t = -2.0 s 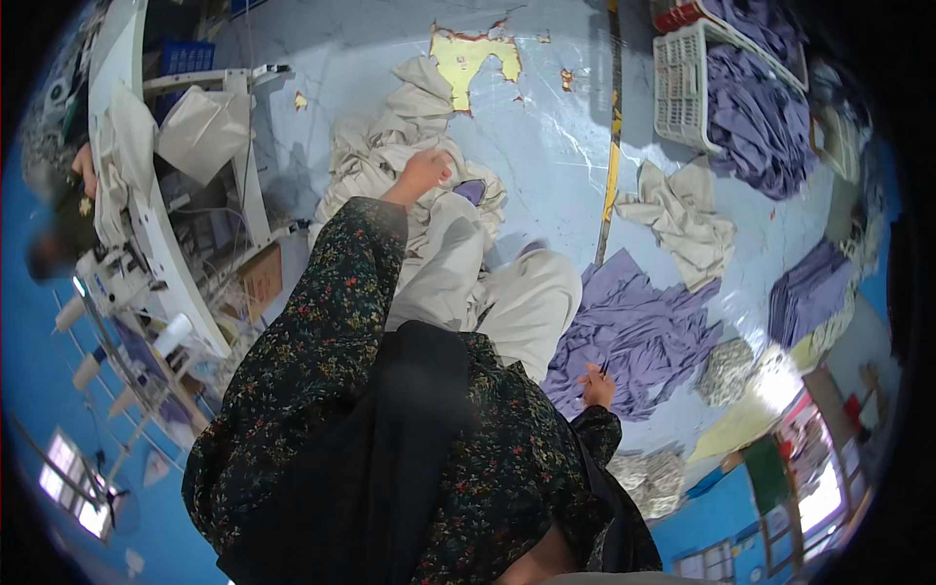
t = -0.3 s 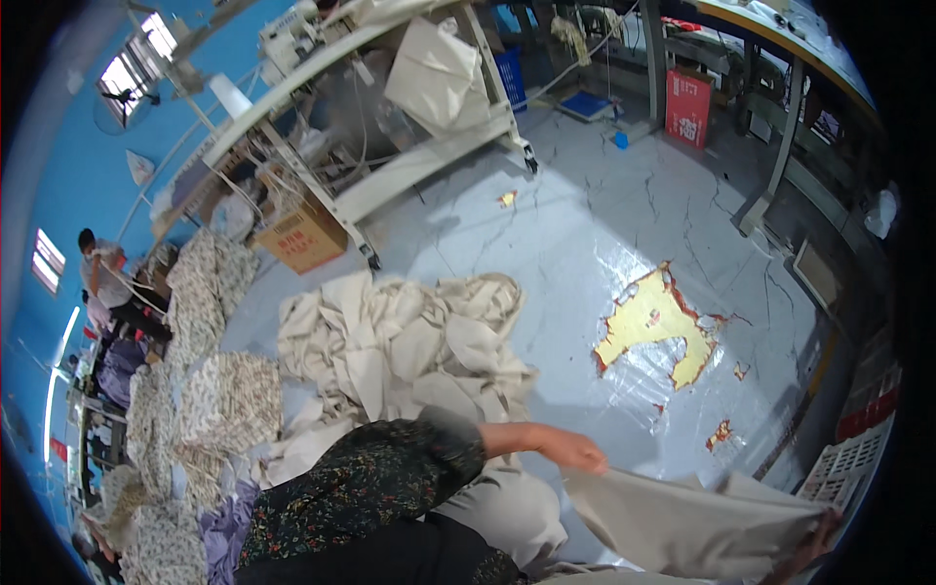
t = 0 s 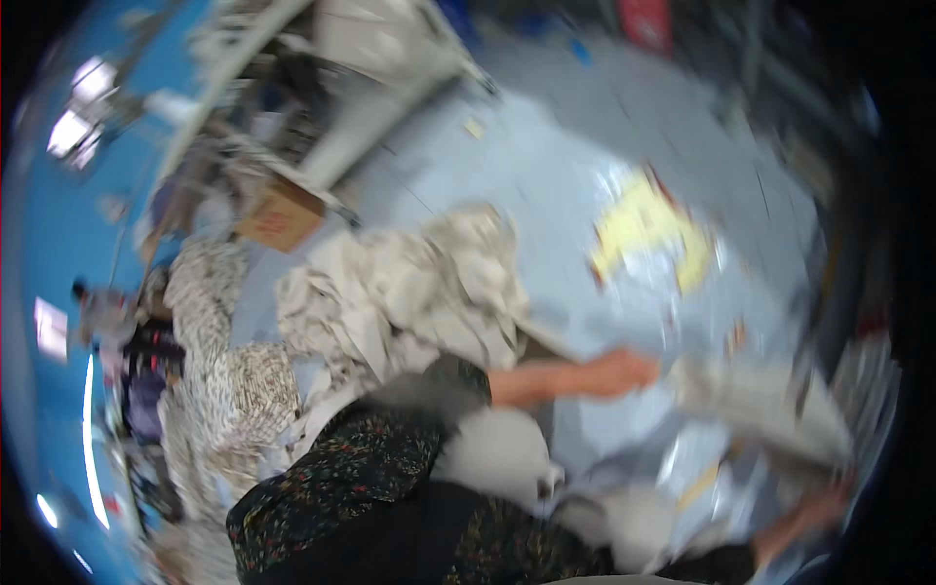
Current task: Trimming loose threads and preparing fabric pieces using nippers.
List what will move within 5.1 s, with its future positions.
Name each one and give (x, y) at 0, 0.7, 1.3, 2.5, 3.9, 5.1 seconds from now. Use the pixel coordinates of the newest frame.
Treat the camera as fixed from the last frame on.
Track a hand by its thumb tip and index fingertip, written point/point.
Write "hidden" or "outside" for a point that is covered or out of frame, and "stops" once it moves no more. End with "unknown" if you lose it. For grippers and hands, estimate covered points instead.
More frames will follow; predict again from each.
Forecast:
black thread nippers: hidden (621, 407) (642, 384) (605, 381) (831, 429) (628, 388)
beige fabric piece: (760, 409) (723, 386) (723, 386) hidden hidden hidden
beige fabric piece: hidden (547, 348) (612, 371) (676, 389) hidden hidden
beige fabric piece: hidden hidden hidden (533, 356) (711, 411) (676, 395)
left hand: (641, 382)/(634, 385) (602, 393)/(595, 398) (614, 363)/(616, 349) (574, 378)/(569, 373) (551, 381)/(540, 379) (581, 404)/(581, 392)
right hand: (841, 471)/(853, 459) (632, 395)/(615, 413) (643, 379)/(632, 386) (610, 371)/(593, 387) (840, 420)/(832, 423) (607, 388)/(602, 387)

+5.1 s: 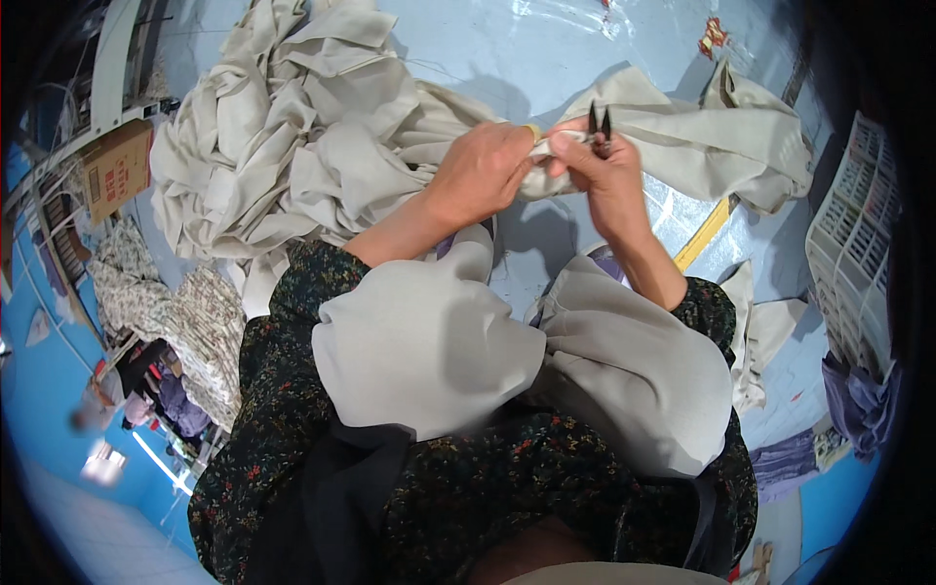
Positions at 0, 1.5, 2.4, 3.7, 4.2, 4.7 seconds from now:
black thread nippers: (600, 127) (604, 112) hidden (567, 62) (570, 78) hidden
beige fabric piece: (439, 139) (720, 112) hidden hidden hidden hidden
beige fabric piece: hidden (498, 92) (698, 124) (698, 124) (698, 124) hidden
beige fabric piece: hidden hidden (393, 86) (405, 94) (442, 78) (775, 174)
left hand: (530, 163)/(523, 144) (467, 100)/(462, 75) (493, 112)/(478, 110) (294, 180)/(300, 162) (230, 265)/(223, 267) (532, 141)/(566, 86)
right hand: (563, 134)/(554, 132) (586, 114)/(582, 113) (702, 140)/(677, 159) (541, 77)/(545, 90) (547, 90)/(556, 103) unknown

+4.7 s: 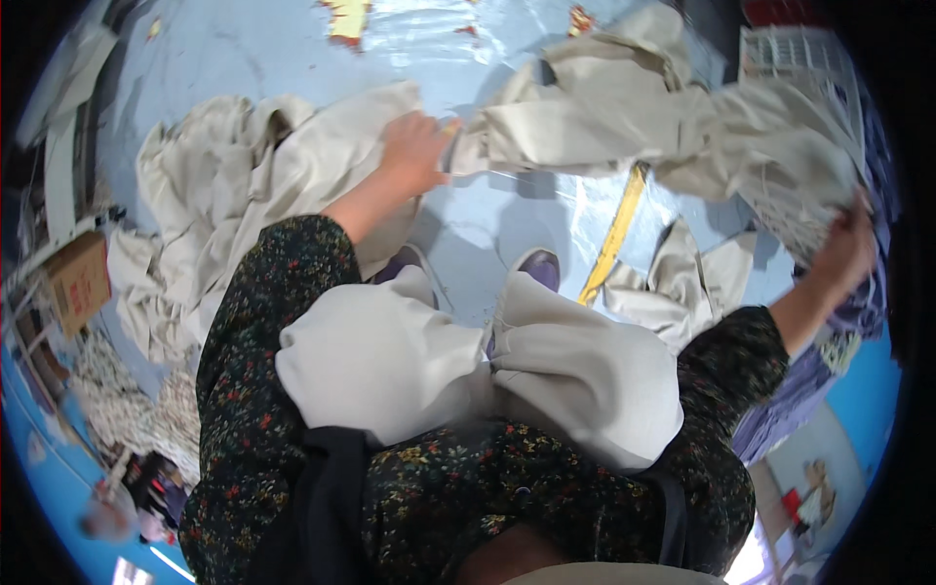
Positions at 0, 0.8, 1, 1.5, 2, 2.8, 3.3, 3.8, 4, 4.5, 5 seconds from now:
black thread nippers: hidden hidden hidden (631, 128) (632, 101) (455, 187) (468, 84) (522, 135) (542, 157) (522, 130) (548, 137)
beige fabric piece: (344, 154) (459, 127) (633, 171) (560, 143) (560, 143) (560, 143) (560, 143) hidden hidden hidden hidden
beige fabric piece: hidden hidden (454, 108) (489, 111) (475, 116) (420, 115) (421, 90) (595, 63) (585, 64) stops
beige fabric piece: hidden hidden hidden hidden hidden hidden (344, 263) (365, 202) (378, 195) (357, 194) (654, 150)
left hand: (442, 179)/(460, 121) (302, 142)/(313, 119) (423, 155)/(424, 142) (416, 125)/(417, 113) (401, 125)/(393, 111) (388, 195)/(374, 191) (319, 166)/(303, 153) (482, 154)/(458, 153) (483, 161)/(459, 160) (482, 161)/(468, 148) (436, 226)/(443, 223)
right hand: (844, 202)/(851, 197) (679, 89)/(656, 69) (812, 131)/(808, 118) (637, 115)/(611, 130) (637, 91)/(616, 107) (456, 172)/(454, 199) (474, 91)/(460, 72) (674, 117)/(664, 129) (554, 139)/(538, 167) (506, 125)/(495, 133) (800, 136)/(793, 130)

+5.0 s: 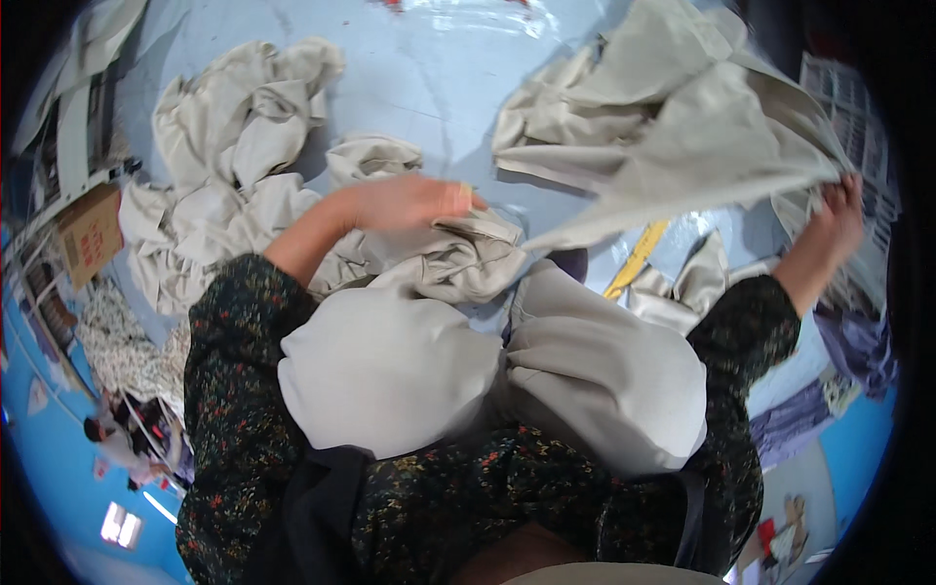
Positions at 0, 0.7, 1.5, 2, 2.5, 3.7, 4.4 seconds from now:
black thread nippers: (597, 127) (636, 146) (586, 133) (661, 131) (721, 134) hidden (517, 122)
beige fabric piece: (702, 154) (690, 138) (690, 138) hidden hidden hidden hidden
beige fabric piece: (461, 256) (504, 180) (514, 176) (674, 128) (692, 85) hidden hidden
beige fabric piece: hidden hidden hidden (472, 252) (504, 173) (683, 81) (626, 66)
left hand: (461, 211)/(470, 205) (516, 168)/(483, 165) (523, 176)/(491, 169) (433, 218)/(436, 158) (457, 201)/(434, 198) (453, 206)/(429, 195) (479, 168)/(455, 173)
right hand: (851, 176)/(845, 167) (659, 124)/(638, 149) (590, 122)/(576, 151) (847, 129)/(838, 103) (740, 109)/(711, 127) unknown

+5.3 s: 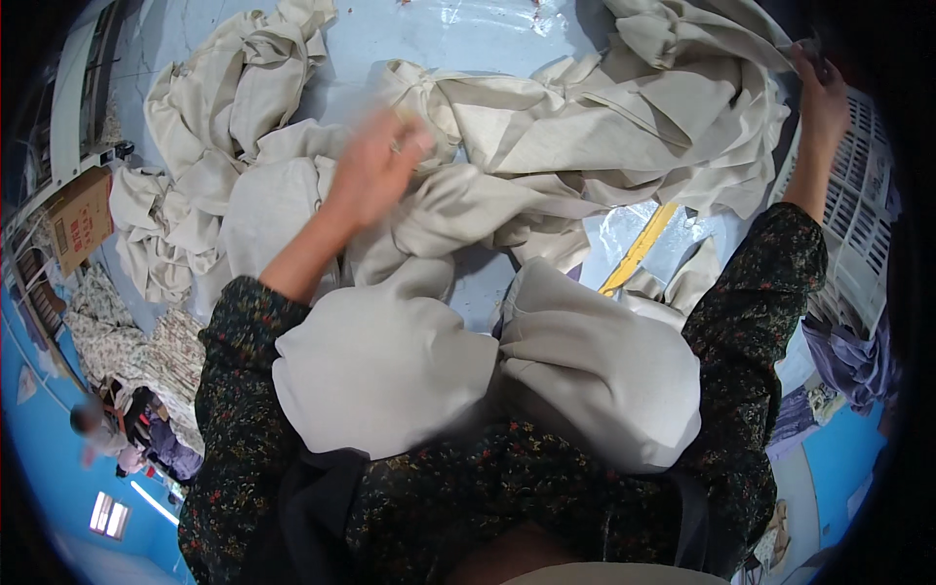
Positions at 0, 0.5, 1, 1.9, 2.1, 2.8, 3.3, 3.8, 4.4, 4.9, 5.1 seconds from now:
black thread nippers: (819, 67) hidden hidden hidden hidden hidden (855, 139) (596, 141) (548, 147) (563, 131) (555, 131)
beige fabric piece: (512, 117) (496, 77) (805, 114) hidden hidden hidden hidden hidden hidden hidden hidden
beige fabric piece: hidden hidden (620, 127) (609, 117) (768, 110) (725, 102) hidden hidden hidden hidden hidden
beige fabric piece: hidden hidden hidden hidden hidden (467, 195) (703, 86) (562, 89) stops
beige fabric piece: hidden hidden hidden hidden hidden hidden hidden (511, 160) (484, 186) (496, 191) (502, 172)
left hand: (427, 143)/(418, 135) (380, 20)/(385, 19) (543, 111)/(541, 94) (545, 115)/(558, 69) (522, 142)/(526, 92) (415, 238)/(395, 224) (489, 151)/(479, 124) (485, 175)/(470, 163) (437, 208)/(438, 197) (438, 206)/(439, 196) (466, 186)/(472, 157)
right hand: (788, 48)/(798, 45) (617, 73)/(600, 48) (820, 171)/(829, 165) (728, 139)/(706, 132) unknown

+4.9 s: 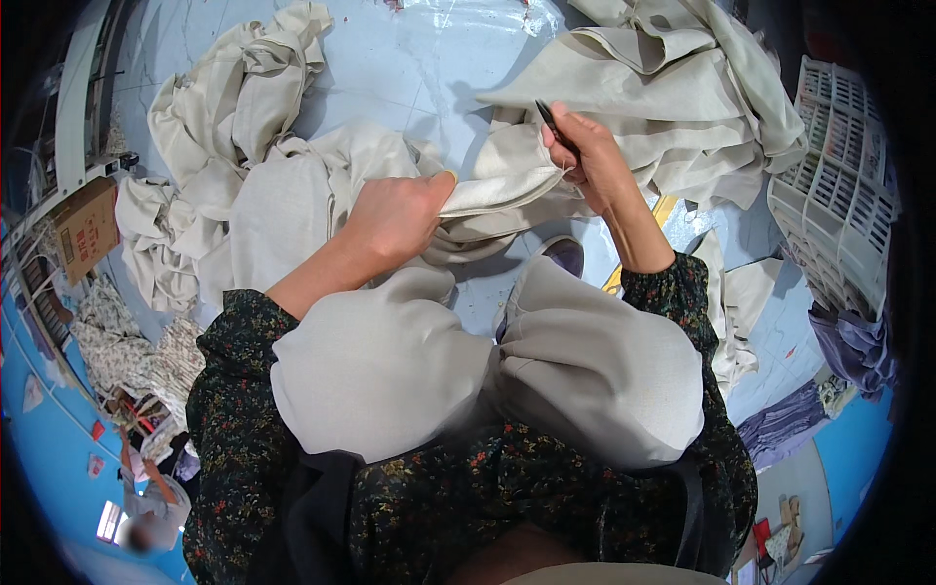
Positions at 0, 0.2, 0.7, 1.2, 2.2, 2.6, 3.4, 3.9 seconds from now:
black thread nippers: (553, 124) (544, 124) (867, 149) (542, 153) (504, 131) (859, 133) (489, 168) (467, 123)
beige fabric piece: (490, 187) (495, 168) (697, 109) (673, 117) (673, 117) hidden hidden hidden
beige fabric piece: hidden hidden (513, 182) (485, 183) (460, 183) (646, 80) (611, 77) (611, 77)
beige fabric piece: hidden hidden hidden hidden hidden (444, 230) (441, 222) (418, 208)
left hand: (433, 205)/(434, 195) (460, 183)/(464, 154) (484, 191)/(466, 184) (474, 167)/(454, 168) (441, 190)/(421, 147) (340, 243)/(341, 206) (366, 246)/(386, 239) (343, 251)/(360, 230)
right hand: (556, 107)/(542, 144) (534, 132)/(521, 133) (869, 153)/(850, 124) (546, 151)/(540, 178) (482, 140)/(479, 146) unknown

